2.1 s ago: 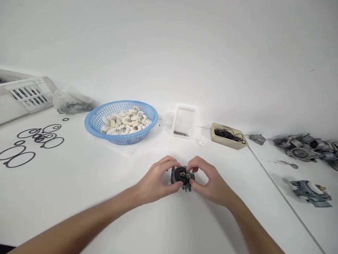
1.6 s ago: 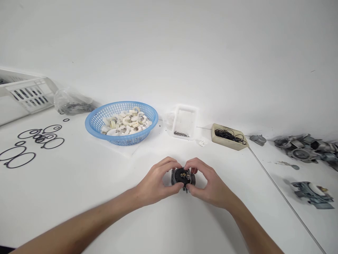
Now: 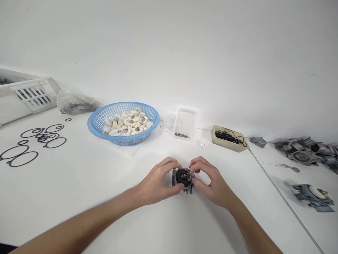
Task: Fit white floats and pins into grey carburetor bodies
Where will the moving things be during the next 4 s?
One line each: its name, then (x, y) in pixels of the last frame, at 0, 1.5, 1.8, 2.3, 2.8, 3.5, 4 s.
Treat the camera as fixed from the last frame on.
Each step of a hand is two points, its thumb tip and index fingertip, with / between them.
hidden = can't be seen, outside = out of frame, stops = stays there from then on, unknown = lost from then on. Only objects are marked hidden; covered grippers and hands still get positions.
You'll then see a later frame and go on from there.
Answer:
right hand: (196, 179)/(192, 178) (196, 182)/(191, 177) (196, 182)/(191, 176) (196, 184)/(189, 176) (195, 184)/(188, 175) (192, 186)/(187, 174) (192, 185)/(188, 174)

